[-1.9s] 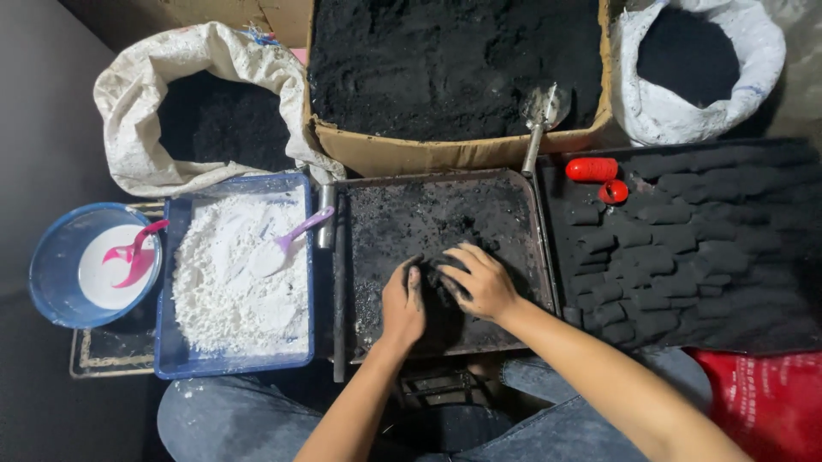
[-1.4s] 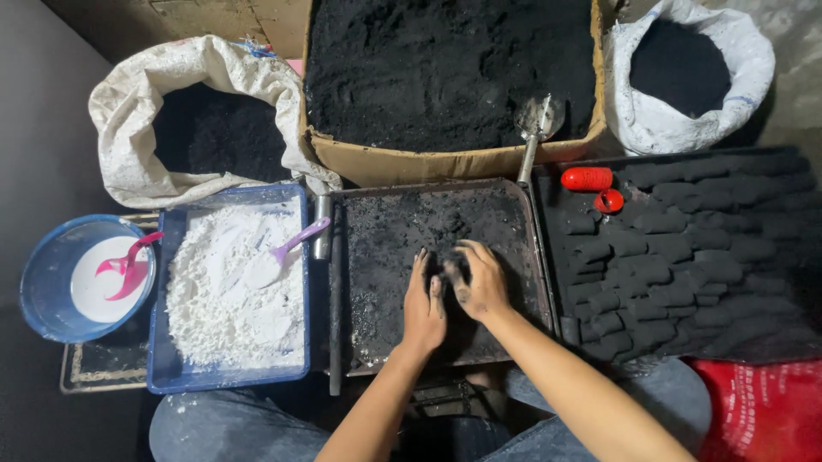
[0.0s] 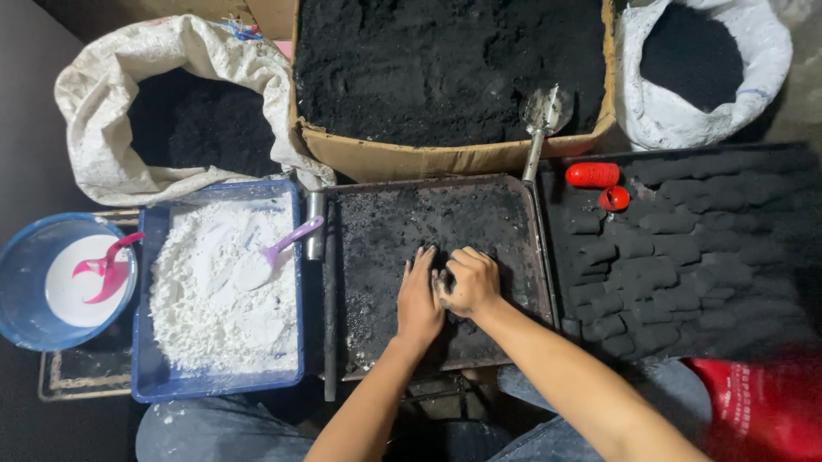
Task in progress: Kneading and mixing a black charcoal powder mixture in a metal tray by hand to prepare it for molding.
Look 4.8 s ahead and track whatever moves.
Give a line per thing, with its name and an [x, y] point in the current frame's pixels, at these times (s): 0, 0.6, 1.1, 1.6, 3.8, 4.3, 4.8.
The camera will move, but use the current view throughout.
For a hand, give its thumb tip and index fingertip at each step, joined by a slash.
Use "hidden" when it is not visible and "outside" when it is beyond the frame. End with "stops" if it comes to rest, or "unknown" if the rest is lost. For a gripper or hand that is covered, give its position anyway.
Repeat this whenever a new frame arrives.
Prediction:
black charcoal mixture: [444, 278] [454, 281] [460, 287] [451, 279] [476, 283] stops
left hand: [435, 273]/[435, 252] [427, 281]/[431, 255] [438, 278]/[436, 258] [445, 281]/[438, 257] [451, 270]/[444, 259] [464, 291]/[455, 277] [451, 267]/[439, 252]
right hand: [441, 277]/[454, 282] [458, 225]/[466, 242] [469, 265]/[468, 244] [449, 267]/[461, 273] [528, 68]/[542, 71] unknown

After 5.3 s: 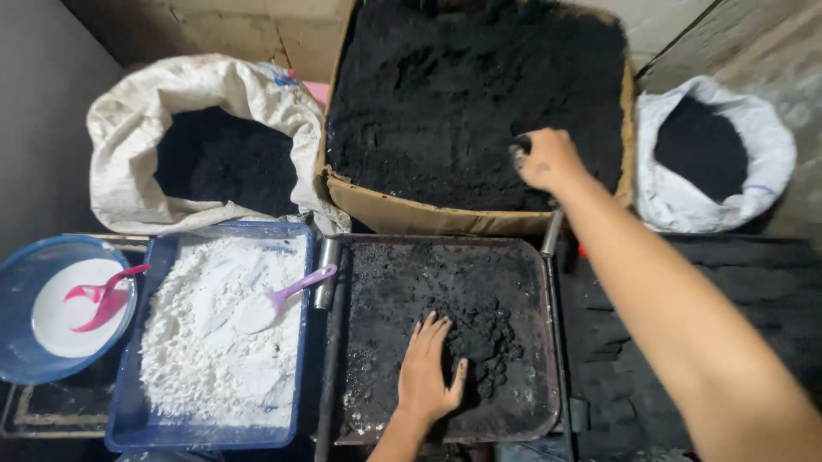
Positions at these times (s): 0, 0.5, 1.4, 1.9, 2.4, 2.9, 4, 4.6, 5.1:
black charcoal mixture: [482, 346] [482, 346] [482, 346] [464, 358] [459, 349] [464, 353] [461, 345] [446, 344] [446, 338]
handful of black charcoal powder: hidden [517, 134] [533, 234] [488, 346] hidden hidden hidden hidden hidden
left hand: [466, 357]/[451, 321] [469, 367]/[452, 326] [455, 367]/[449, 335] [432, 385]/[431, 350] [432, 387]/[427, 348] [449, 407]/[457, 369] [448, 367]/[445, 337] [435, 365]/[439, 333] [427, 357]/[429, 328]
right hand: [515, 149]/[518, 145] [506, 149]/[510, 125] [523, 254]/[516, 235] [480, 357]/[476, 350] [497, 357]/[491, 345] [493, 387]/[496, 345] [485, 322]/[487, 323] [445, 365]/[452, 342] [456, 326]/[462, 328]

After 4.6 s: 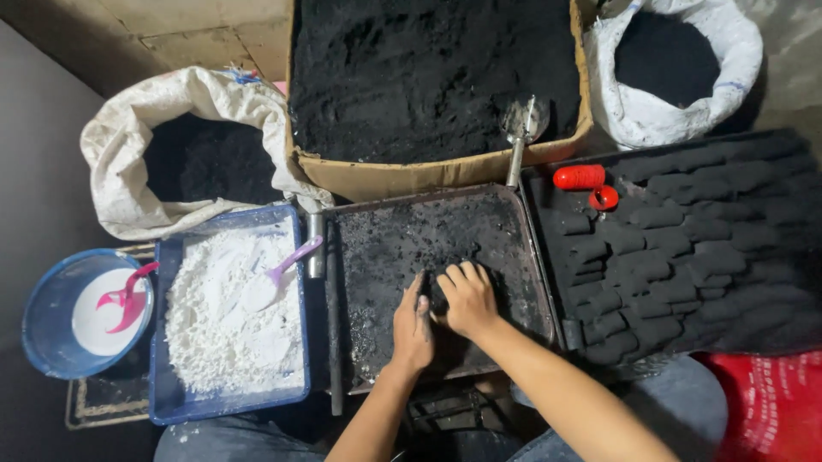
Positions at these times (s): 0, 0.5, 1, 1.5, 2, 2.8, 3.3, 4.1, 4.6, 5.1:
left hand: [418, 295]/[423, 272] [410, 290]/[414, 270] [415, 293]/[417, 269] [415, 293]/[401, 265] [405, 278]/[416, 259] [432, 300]/[441, 289] [406, 306]/[412, 293] [419, 331]/[415, 298] [411, 299]/[405, 282] [435, 313]/[411, 287]
right hand: [437, 303]/[441, 282] [439, 264]/[446, 266] [446, 293]/[444, 263] [441, 284]/[435, 281] [425, 274]/[443, 272] [453, 277]/[456, 262] [442, 296]/[438, 267] [423, 282]/[442, 282] [435, 278]/[441, 257] [470, 282]/[493, 244]

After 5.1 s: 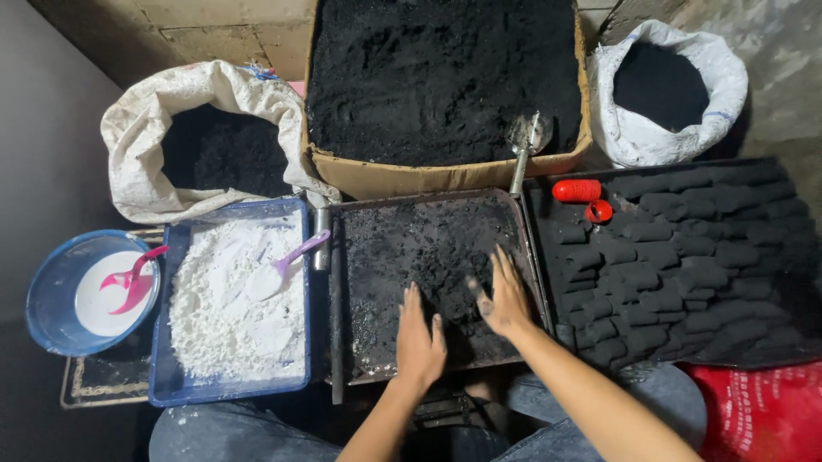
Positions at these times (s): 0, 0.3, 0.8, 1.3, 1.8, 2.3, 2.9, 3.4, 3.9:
black charcoal mixture: [453, 289] [443, 287] [449, 292] [453, 294] [433, 306] [433, 308] [445, 300] stops
left hand: [436, 311]/[413, 285] [442, 311]/[420, 283] [444, 300]/[435, 273] [427, 302]/[425, 275] [408, 307]/[400, 280] [408, 307]/[400, 280] [406, 303]/[402, 282] [425, 287]/[422, 270] [413, 283]/[417, 267]
right hand: [470, 284]/[493, 250] [456, 304]/[462, 263] [460, 282]/[453, 264] [459, 329]/[450, 258] [441, 336]/[426, 279] [437, 327]/[435, 289] [455, 273]/[454, 260] [458, 288]/[465, 250] [454, 283]/[448, 253]

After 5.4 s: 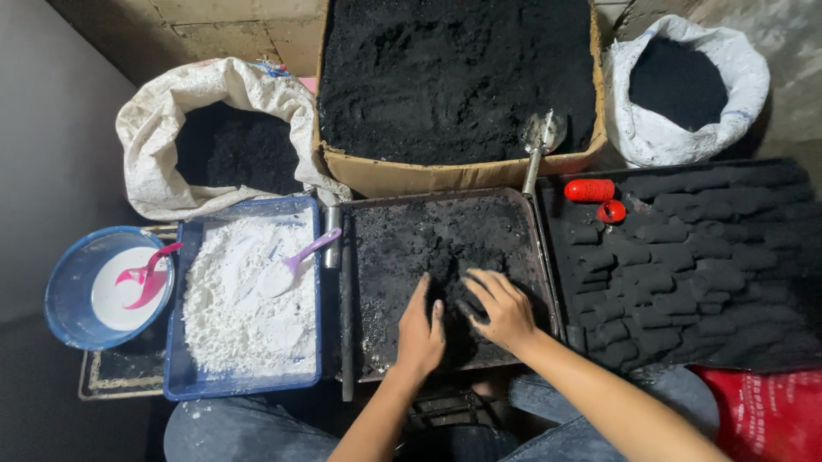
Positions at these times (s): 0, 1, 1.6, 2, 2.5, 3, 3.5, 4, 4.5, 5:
left hand: [437, 300]/[430, 277] [429, 304]/[412, 281] [455, 318]/[430, 282] [450, 308]/[432, 276] [438, 312]/[427, 282] [433, 312]/[421, 280] [451, 316]/[438, 286] [422, 302]/[413, 275] [413, 299]/[409, 275] [424, 295]/[412, 272]
right hand: [466, 309]/[463, 280] [423, 281]/[450, 282] [472, 292]/[468, 275] [460, 300]/[472, 258] [444, 292]/[452, 272] [433, 268]/[457, 267] [462, 315]/[469, 272] [434, 298]/[426, 268] [417, 268]/[432, 265] [479, 284]/[480, 257]

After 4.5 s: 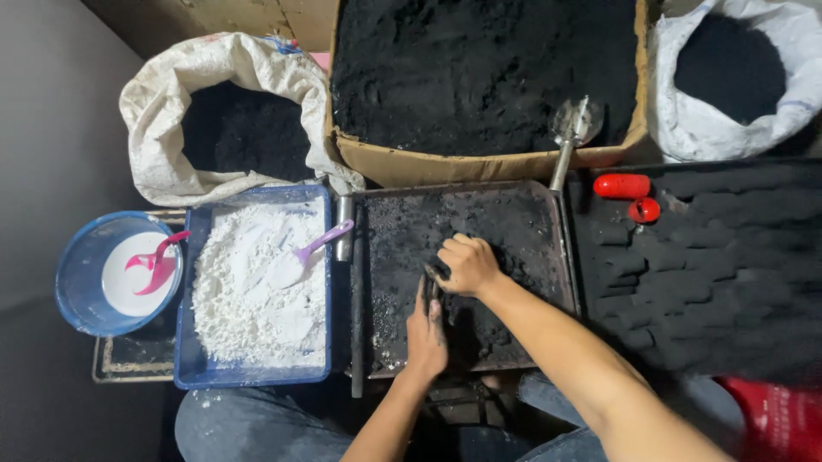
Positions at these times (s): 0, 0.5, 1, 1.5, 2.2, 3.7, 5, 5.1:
black charcoal mixture: [460, 295] [478, 295] [490, 293] [483, 308] [484, 303] [465, 294] [466, 294] [476, 300]
left hand: [432, 305]/[427, 276] [444, 301]/[431, 274] [459, 256]/[447, 234] [466, 367]/[453, 273] [451, 360]/[456, 269] [451, 283]/[447, 257] [447, 273]/[446, 266] [462, 290]/[459, 276]
right hand: [435, 268]/[451, 266] [501, 290]/[503, 261] [516, 274]/[515, 253] [523, 354]/[498, 274] [530, 351]/[501, 277] [468, 325]/[462, 257] [467, 296]/[472, 273] [477, 317]/[475, 292]

